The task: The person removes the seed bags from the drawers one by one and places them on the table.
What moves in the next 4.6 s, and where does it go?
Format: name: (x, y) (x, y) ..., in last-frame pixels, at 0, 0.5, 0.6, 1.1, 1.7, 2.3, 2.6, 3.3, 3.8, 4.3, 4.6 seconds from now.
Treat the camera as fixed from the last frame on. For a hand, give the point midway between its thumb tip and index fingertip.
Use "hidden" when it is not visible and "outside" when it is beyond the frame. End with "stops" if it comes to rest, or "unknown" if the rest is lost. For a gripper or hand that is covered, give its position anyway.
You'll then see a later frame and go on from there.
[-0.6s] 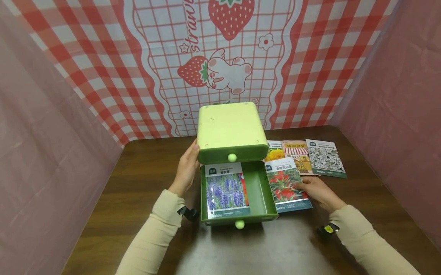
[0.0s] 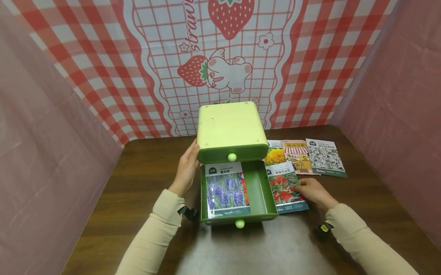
right hand: (296, 190) (302, 192) (302, 193) (302, 195) (304, 190) (291, 169) (273, 171) (241, 178) (238, 184) stops

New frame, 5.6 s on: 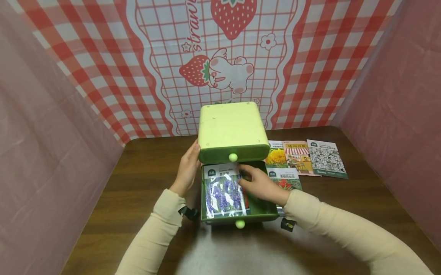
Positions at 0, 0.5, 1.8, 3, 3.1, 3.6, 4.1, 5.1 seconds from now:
purple lavender seed packet: (225, 190) (224, 190) (228, 189) (260, 194) (266, 194) (296, 188) (314, 174) (314, 188)
right hand: (242, 172) (244, 171) (245, 185) (276, 190) (279, 190) (308, 183) (321, 171) (327, 186)

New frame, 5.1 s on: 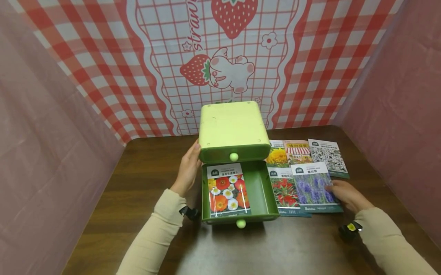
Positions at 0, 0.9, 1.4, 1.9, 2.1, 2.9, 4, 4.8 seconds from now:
right hand: (328, 186) (331, 190) (331, 190) (331, 190) (332, 188) (300, 165) (241, 184) (237, 188)

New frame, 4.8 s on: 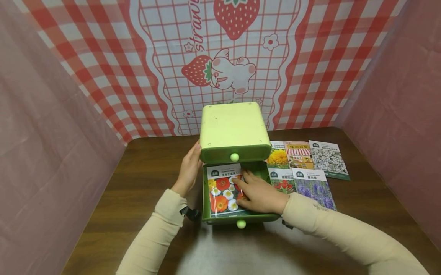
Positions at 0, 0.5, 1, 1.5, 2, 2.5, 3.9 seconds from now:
orange and white poppy seed packet: (227, 191) (226, 191) (226, 191) (226, 190) (226, 189) (229, 189) (280, 197)
right hand: (238, 189) (237, 186) (239, 178) (246, 171) (242, 188) (246, 188) (291, 186)

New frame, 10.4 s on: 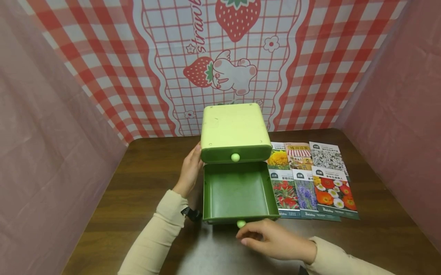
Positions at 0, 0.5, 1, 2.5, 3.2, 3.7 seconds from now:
green drawer with round knob: (239, 196) (239, 196) (239, 196) (238, 186) (236, 176) (235, 171)
right hand: (242, 238) (245, 238) (245, 231) (240, 204) (237, 184) (237, 175)

